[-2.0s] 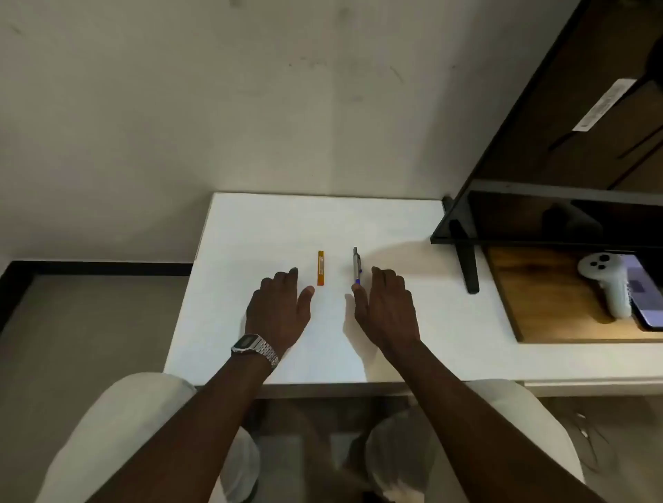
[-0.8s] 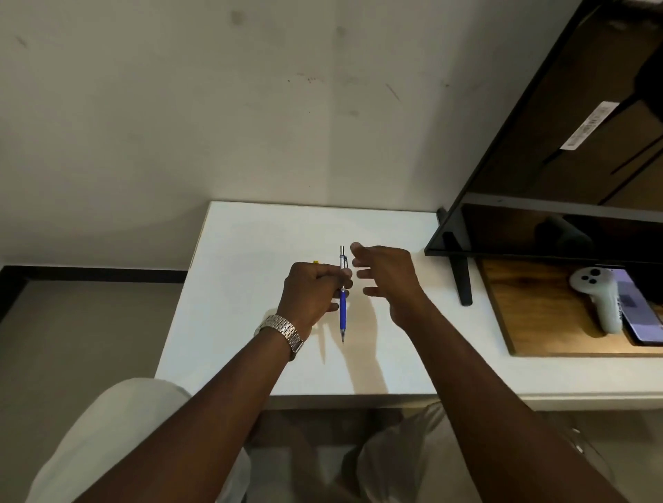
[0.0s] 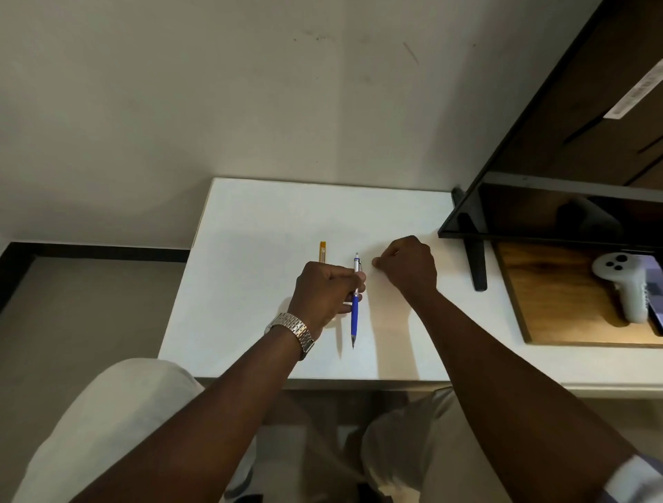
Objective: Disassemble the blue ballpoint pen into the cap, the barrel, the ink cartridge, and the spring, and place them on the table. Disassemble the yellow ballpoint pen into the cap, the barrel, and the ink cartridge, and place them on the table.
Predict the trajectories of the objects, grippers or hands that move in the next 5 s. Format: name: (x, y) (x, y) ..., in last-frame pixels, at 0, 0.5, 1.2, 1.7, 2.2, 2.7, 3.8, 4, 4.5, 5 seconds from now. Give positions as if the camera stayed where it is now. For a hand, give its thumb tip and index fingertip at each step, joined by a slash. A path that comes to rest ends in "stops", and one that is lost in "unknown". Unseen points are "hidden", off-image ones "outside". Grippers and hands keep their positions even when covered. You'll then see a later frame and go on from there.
yellow-orange tube: (322, 254) (322, 254) (322, 254) (322, 254) (322, 254) (322, 254) (304, 251) stops
tiny grey pen insert: (357, 255) (359, 255) hidden hidden hidden hidden (400, 271) stops
left hand: (360, 277)/(362, 279) (361, 276)/(362, 280) (364, 286)/(365, 288) (365, 284)/(363, 283) (362, 287)/(359, 284) (365, 301)/(358, 296) (308, 248)/(306, 260) (317, 257)/(319, 258) (314, 251)/(315, 250) (311, 247)/(312, 247)
right hand: (376, 261)/(384, 264) (368, 244)/(368, 254) (404, 264)/(410, 270) (404, 267)/(411, 278) (357, 273)/(362, 281) (358, 267)/(365, 271) (320, 270)/(333, 276) (315, 269)/(331, 292) (312, 284)/(311, 286) (314, 312)/(319, 317)

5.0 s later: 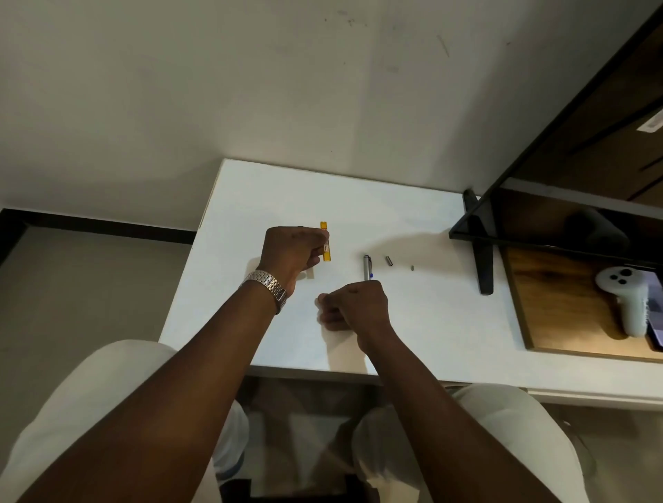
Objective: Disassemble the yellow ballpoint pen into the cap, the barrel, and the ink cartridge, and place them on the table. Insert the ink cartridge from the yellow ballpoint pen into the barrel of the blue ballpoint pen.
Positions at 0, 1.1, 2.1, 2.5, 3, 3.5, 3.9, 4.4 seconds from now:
blue and silver pen: (369, 274) (369, 274) (369, 274) (369, 274) (369, 274) (369, 274) (402, 285) (394, 270)
yellow-orange tube: (325, 242) (333, 232) (329, 257) (342, 247) stops
thin dark refill: hidden hidden (383, 270) (406, 266) (412, 258) (414, 260) (412, 247) (409, 229)
left hand: (323, 238)/(324, 237) (331, 228)/(336, 225) (334, 250)/(329, 255) (399, 250)/(393, 266) (395, 257)/(396, 266) (372, 274)/(356, 270) (395, 272)/(390, 275) (390, 264)/(385, 259)
right hand: (320, 303)/(326, 309) (333, 265)/(328, 257) (398, 286)/(391, 285) (416, 273)/(411, 274) (407, 265)/(402, 262) (411, 265)/(407, 262) (421, 256)/(413, 252) (415, 234)/(409, 234)

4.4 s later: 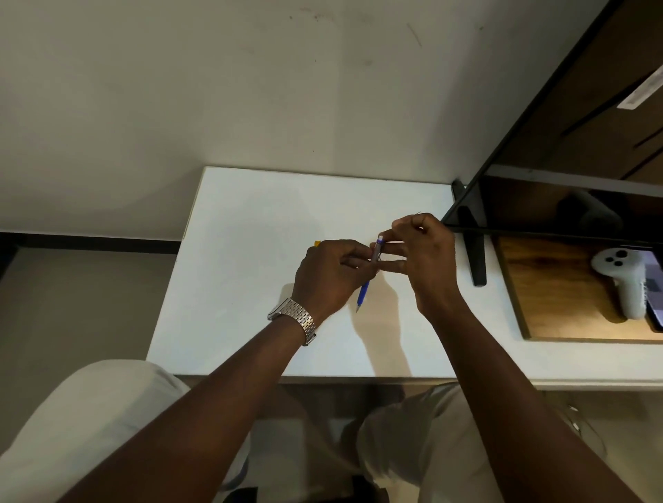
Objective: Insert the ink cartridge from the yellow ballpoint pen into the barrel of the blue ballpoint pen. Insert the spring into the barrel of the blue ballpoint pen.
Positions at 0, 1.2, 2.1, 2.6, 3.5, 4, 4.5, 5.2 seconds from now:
blue and silver pen: (371, 272) (378, 248) (377, 248) (374, 244) (358, 258) stops
tiny grey pen insert: (401, 265) (401, 265) (401, 265) (401, 265) (382, 241) (370, 226) (369, 224) (368, 221)
left hand: (377, 263)/(372, 258) (379, 254)/(374, 249) (377, 253)/(372, 247) (374, 250)/(371, 244) (366, 249)/(362, 243) stops
right hand: (400, 230)/(394, 231) (402, 228)/(396, 230) (398, 231)/(392, 235) (385, 236)/(380, 231) (411, 267)/(406, 257) (373, 216)/(367, 206) (375, 222)/(369, 212) (387, 259)/(384, 258)

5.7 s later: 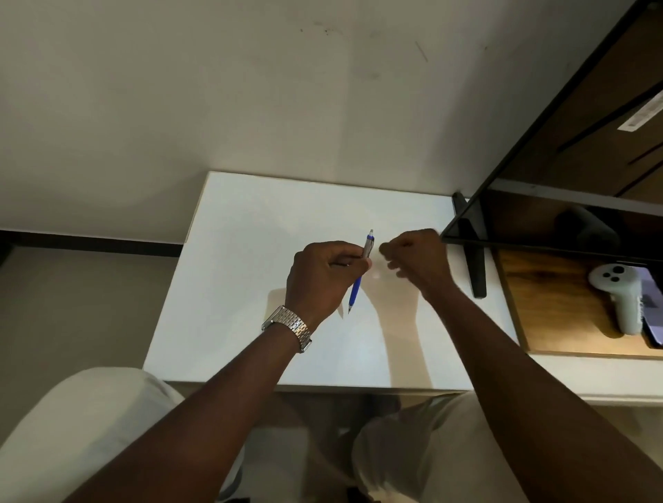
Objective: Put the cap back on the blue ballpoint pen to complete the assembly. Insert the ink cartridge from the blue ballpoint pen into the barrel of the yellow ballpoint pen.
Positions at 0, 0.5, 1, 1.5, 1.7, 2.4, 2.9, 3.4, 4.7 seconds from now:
blue and silver pen: (360, 271) (368, 274) (361, 272) (362, 274) (364, 274) (367, 282) (370, 280) (367, 284) (359, 262)
small silver pen cap: (379, 252) (376, 231) (375, 228) (372, 231) (372, 228) (375, 237) (375, 241) (368, 250) (367, 250)
left hand: (368, 262)/(363, 256) (371, 263)/(366, 257) (370, 259)/(365, 254) (369, 262)/(364, 256) (369, 261)/(366, 255) (370, 267)/(365, 262) (372, 290)/(362, 277) (370, 291)/(367, 285) (330, 259)/(323, 255)
right hand: (380, 249)/(386, 258) (383, 228)/(377, 217) (388, 220)/(378, 213) (382, 234)/(373, 226) (381, 235)/(371, 222) (383, 251)/(373, 233) (381, 253)/(382, 236) (373, 259)/(375, 255) (326, 297)/(331, 301)

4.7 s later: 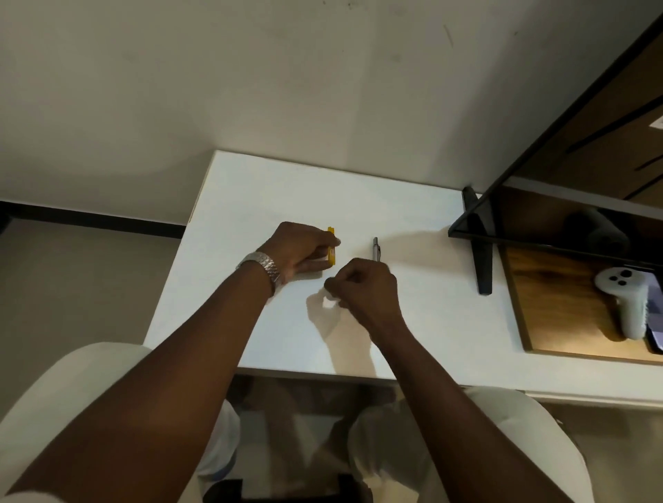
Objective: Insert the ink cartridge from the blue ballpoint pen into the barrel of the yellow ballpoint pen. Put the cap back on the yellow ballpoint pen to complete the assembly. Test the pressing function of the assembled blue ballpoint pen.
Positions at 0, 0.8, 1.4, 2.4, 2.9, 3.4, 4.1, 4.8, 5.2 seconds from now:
blue and silver pen: (377, 252) (377, 252) (377, 252) (377, 252) (377, 252) (377, 252) (383, 272) (498, 147) outside
yellow-orange tube: (331, 246) (342, 228) (344, 225) (329, 254) (329, 253) (326, 259) (326, 269) hidden hidden
small silver pen cap: (375, 241) (375, 241) (375, 241) (375, 241) (375, 241) (375, 241) (379, 240) (466, 112) outside
small orange tube cap: hidden (348, 245) (350, 246) (329, 269) (326, 271) (324, 272) (324, 272) hidden hidden
left hand: (337, 247)/(330, 243) (346, 227)/(342, 224) (347, 225)/(345, 221) (333, 253)/(323, 246) (331, 254)/(323, 252) (332, 244)/(320, 251) (356, 243)/(347, 240) (423, 193)/(423, 205) (393, 78)/(476, 155)
right hand: (331, 286)/(336, 290) (351, 253)/(351, 248) (350, 250)/(352, 246) (333, 277)/(330, 275) (330, 275)/(327, 276) (348, 259)/(343, 260) (377, 258)/(387, 266) (451, 140)/(432, 139) outside/(572, 41)

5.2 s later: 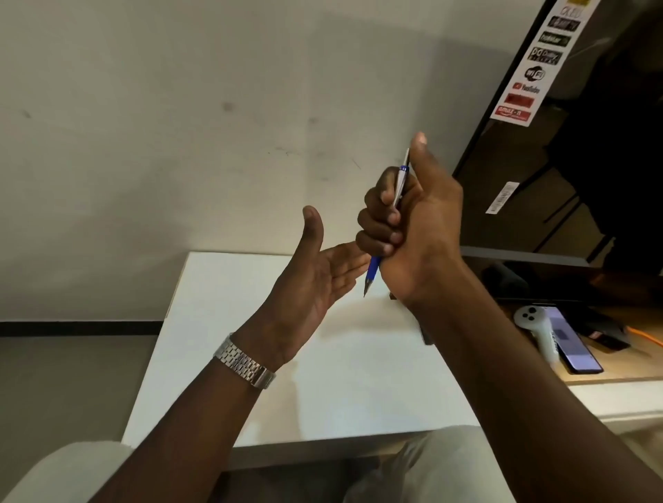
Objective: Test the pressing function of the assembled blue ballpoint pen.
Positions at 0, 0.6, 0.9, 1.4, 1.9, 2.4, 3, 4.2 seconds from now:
blue and silver pen: (388, 220) (393, 218) (391, 214) (385, 214) (380, 219) (356, 247) (325, 323) (319, 331)
small silver pen cap: (407, 156) (407, 139) (410, 136) (408, 135) (399, 142) (364, 194) (326, 288) (319, 309)
left hand: (308, 214)/(373, 247) (314, 211)/(407, 249) (314, 212)/(404, 250) (316, 214)/(403, 249) (314, 215)/(401, 253) (345, 260)/(350, 271) (328, 329)/(330, 331) (325, 336)/(317, 353)
right hand: (418, 143)/(383, 202) (405, 130)/(394, 183) (410, 123)/(392, 180) (410, 122)/(390, 182) (403, 133)/(379, 181) (366, 212)/(346, 208) (326, 303)/(325, 306) (328, 326)/(325, 329)

